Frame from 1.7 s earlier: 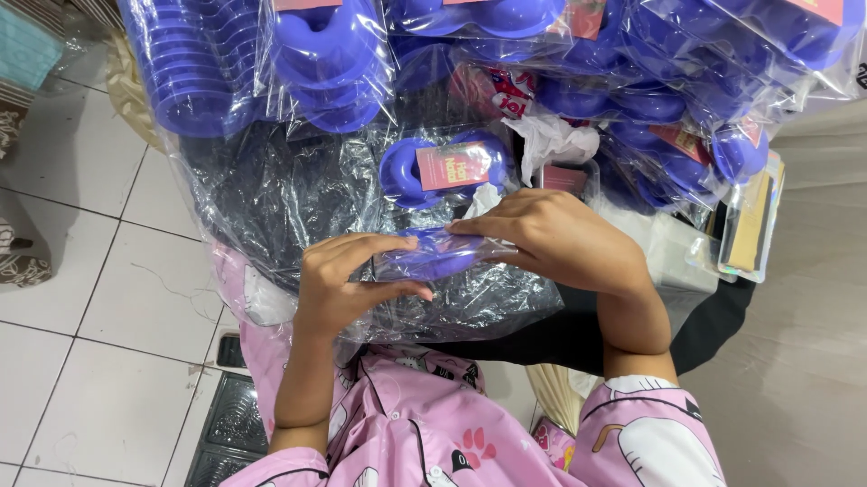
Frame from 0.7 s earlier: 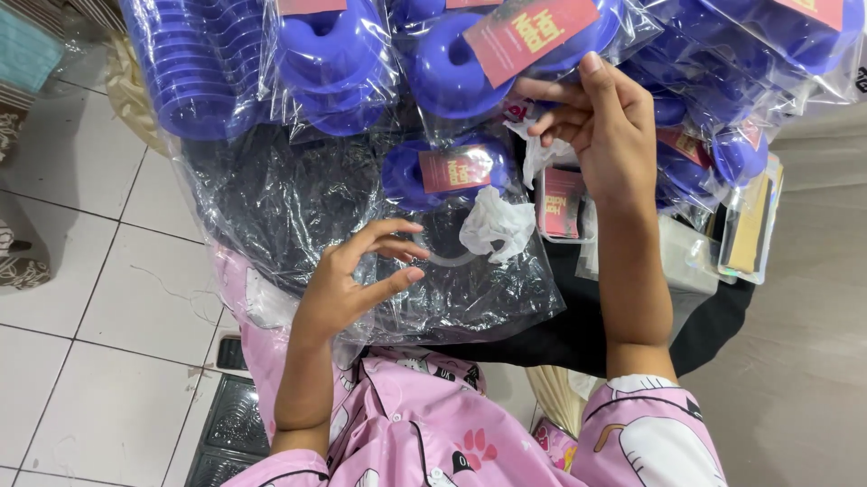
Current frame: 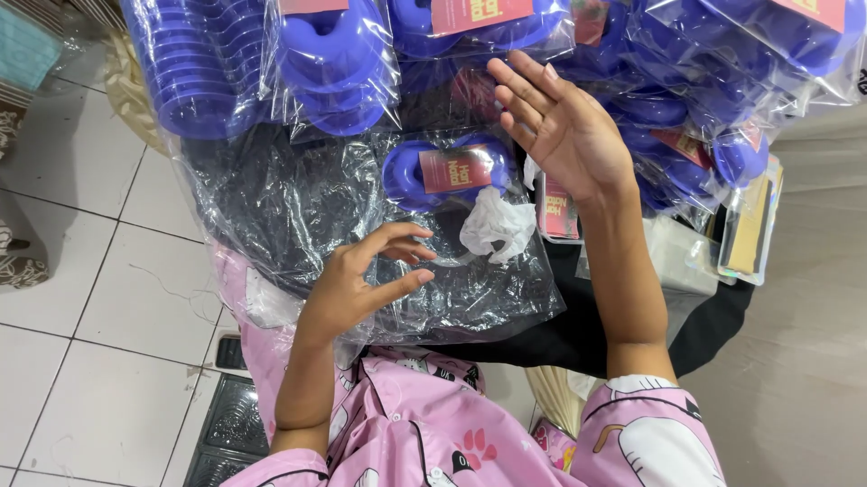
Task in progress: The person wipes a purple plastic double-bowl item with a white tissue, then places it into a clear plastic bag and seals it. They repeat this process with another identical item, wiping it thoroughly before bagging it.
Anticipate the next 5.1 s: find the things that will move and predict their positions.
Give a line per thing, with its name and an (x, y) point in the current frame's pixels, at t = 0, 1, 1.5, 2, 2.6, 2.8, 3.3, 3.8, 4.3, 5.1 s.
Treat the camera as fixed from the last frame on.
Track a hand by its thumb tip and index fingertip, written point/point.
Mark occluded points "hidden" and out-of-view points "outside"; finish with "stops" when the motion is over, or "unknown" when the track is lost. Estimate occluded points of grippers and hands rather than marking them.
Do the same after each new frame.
purple plastic double bowl: hidden hidden hidden hidden hidden hidden hidden hidden (221, 110) (240, 150)
large clear plastic bag of purple bowls: (271, 179) (271, 179) (271, 179) (273, 182) (271, 183) (267, 189) (263, 201) (270, 197) (266, 190) (270, 189)
left hand: (428, 279)/(428, 234) (375, 343)/(376, 296) (326, 341)/(336, 296) (362, 380)/(335, 373) (352, 376)/(339, 351) (397, 381)/(397, 359) (334, 274)/(313, 231) (287, 148)/(249, 92) (265, 133)/(246, 91) (282, 154)/(267, 134)
right hand: (546, 77)/(514, 54) (472, 242)/(449, 253) (470, 361)/(455, 341) (361, 341)/(367, 326) (392, 329)/(377, 318) (379, 350)/(372, 317) (377, 375)/(362, 363) (374, 377)/(357, 366) (375, 370)/(353, 359) (381, 313)/(343, 309)

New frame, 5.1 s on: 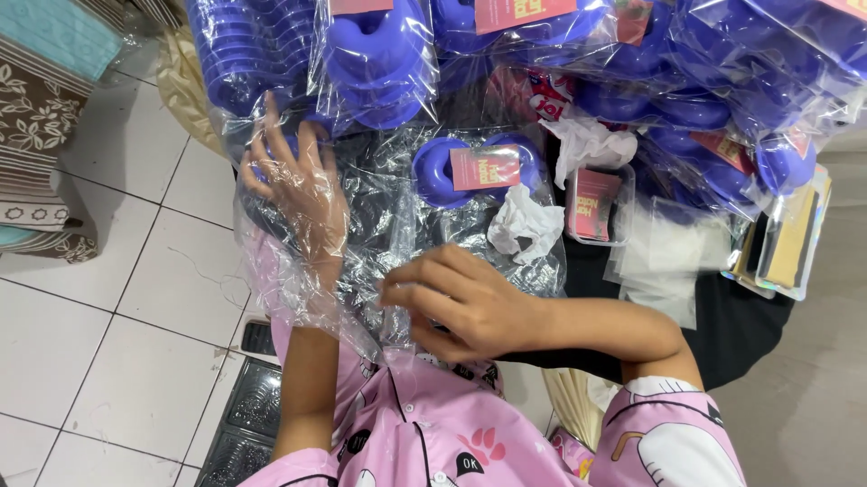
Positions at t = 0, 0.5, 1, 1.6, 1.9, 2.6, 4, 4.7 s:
purple plastic double bowl: (282, 146) (285, 191) (328, 239) (370, 414) (376, 415) (440, 286) (461, 253) (460, 254)
crumpled white tissue: (524, 225) (524, 225) (524, 225) (524, 225) (524, 225) (509, 245) (491, 222) (480, 221)
left hand: (320, 151)/(308, 131) (329, 152)/(320, 138) (357, 231)/(365, 221) outside/(387, 409) outside/(383, 416) (435, 284)/(437, 237) (463, 313)/(450, 232) (437, 331)/(406, 226)
right hand: (409, 307)/(374, 300) (320, 99)/(277, 55) (322, 103)/(294, 62) (321, 97)/(292, 62) (317, 96)/(292, 59) (515, 178)/(513, 191) (493, 233)/(485, 207) (484, 243)/(473, 235)

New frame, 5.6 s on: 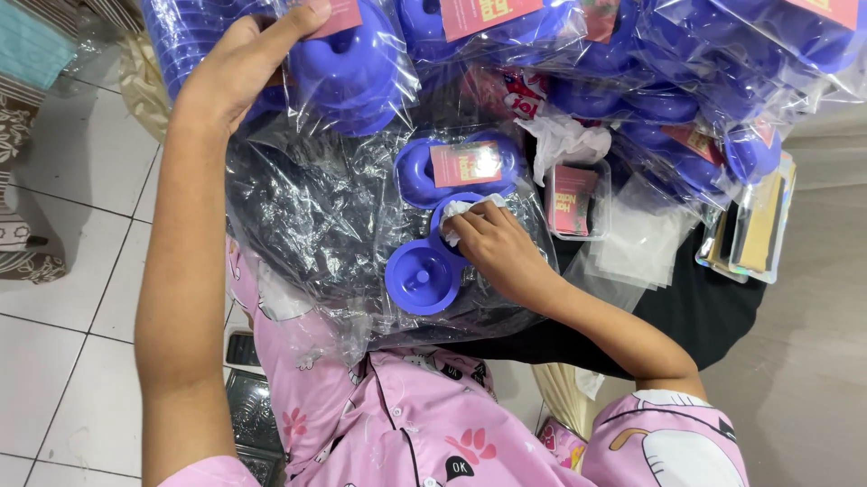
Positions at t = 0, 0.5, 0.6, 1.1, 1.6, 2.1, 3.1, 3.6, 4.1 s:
crumpled white tissue: (461, 218) (460, 218) (459, 218) (458, 216) (453, 230) hidden hidden (475, 230) (480, 244)
stack of bagged purple double bowls: (344, 49) (373, 51) (379, 53) (363, 55) (440, 119) (481, 131) (492, 138) stops
left hand: (322, 7)/(314, 64) (362, 31)/(335, 23) (367, 42)/(325, 27) (353, 49)/(318, 68) (483, 132)/(423, 136) (511, 154)/(463, 172) (504, 213)/(520, 179) (467, 304)/(441, 234) (457, 314)/(426, 230)
right hand: (465, 236)/(450, 231) (463, 238)/(448, 231) (463, 237)/(449, 232) (467, 237)/(448, 229) (460, 232)/(448, 225) (464, 236)/(452, 228) (474, 228)/(457, 225) (497, 231)/(484, 225) (496, 265)/(487, 229)

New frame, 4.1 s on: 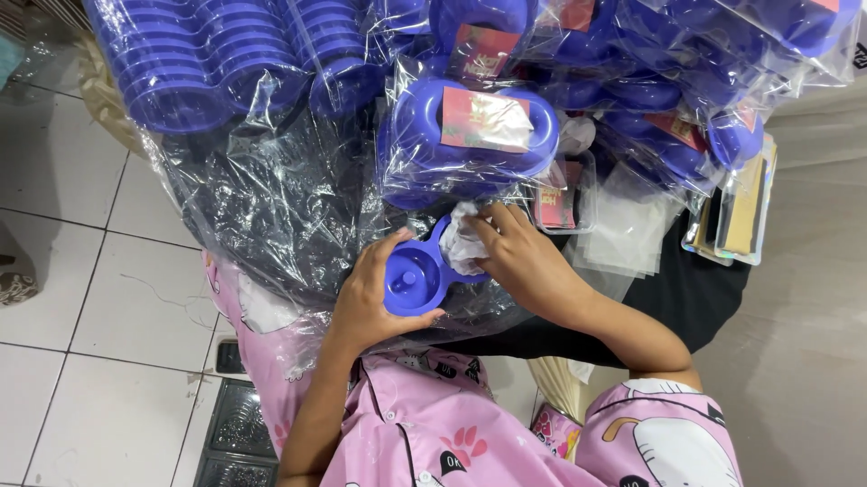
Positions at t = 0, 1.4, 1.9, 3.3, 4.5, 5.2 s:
crumpled white tissue: (463, 241) (479, 252) (456, 256) (426, 232) (438, 243) (459, 230)
left hand: (444, 314)/(406, 231) (428, 301)/(401, 236) (433, 298)/(402, 237) (433, 297)/(398, 235) stops
right hand: (480, 262)/(469, 225) (497, 263)/(492, 253) (474, 281)/(459, 268) (434, 268)/(415, 239) (455, 273)/(426, 249) (484, 235)/(476, 222)

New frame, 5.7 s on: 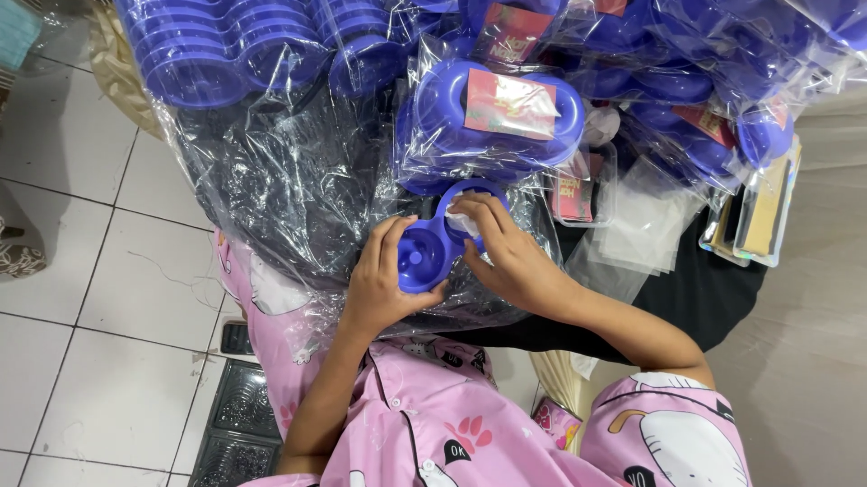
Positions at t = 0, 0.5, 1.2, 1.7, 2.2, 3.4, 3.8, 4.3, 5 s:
crumpled white tissue: (463, 221) (470, 229) (465, 213) (473, 246) (457, 237) (441, 268) (425, 273) (404, 268) (405, 261)
left hand: (446, 280)/(413, 219) (446, 279)/(411, 221) (444, 281)/(413, 221) (445, 281)/(413, 221) (448, 277)/(411, 219) (441, 293)/(412, 224) (444, 298)/(418, 222) (447, 292)/(416, 221) (446, 289)/(419, 223)
right hand: (470, 238)/(451, 210) (484, 238)/(487, 220) (496, 229)/(484, 207) (482, 251)/(481, 240) (471, 252)/(471, 259) (436, 285)/(441, 263) (440, 285)/(438, 266) (429, 286)/(418, 280) (436, 290)/(415, 267)

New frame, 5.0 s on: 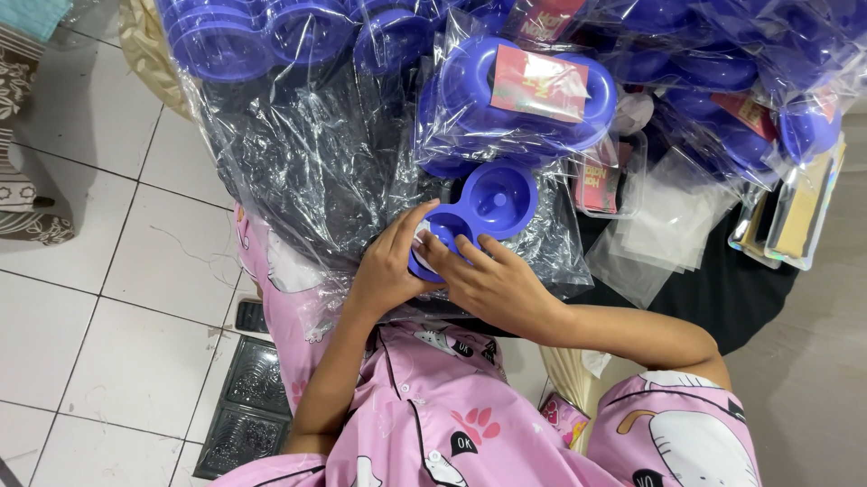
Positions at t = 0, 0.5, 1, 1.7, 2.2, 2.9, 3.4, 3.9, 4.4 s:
purple plastic double bowl: (469, 221) (469, 222) (471, 223) (471, 220) (471, 224) (472, 232) stops
crumpled white tissue: (421, 243) (437, 233) (438, 223) (437, 272) (478, 218) (529, 189) (497, 202) (421, 265) (502, 279)
left hand: (461, 275)/(436, 206) (464, 276)/(436, 206) (463, 276)/(439, 209) (463, 280)/(438, 210) (462, 278)/(434, 208) (454, 287)/(436, 217) (458, 294)/(444, 220) (449, 282)/(432, 214) (456, 288)/(438, 216)
right hand: (451, 275)/(431, 251) (450, 265)/(465, 233) (434, 263)/(434, 225) (444, 276)/(434, 257) (490, 236)/(481, 236) (565, 216)/(544, 207) (500, 222)/(504, 230) (434, 286)/(436, 285) (538, 294)/(506, 284)

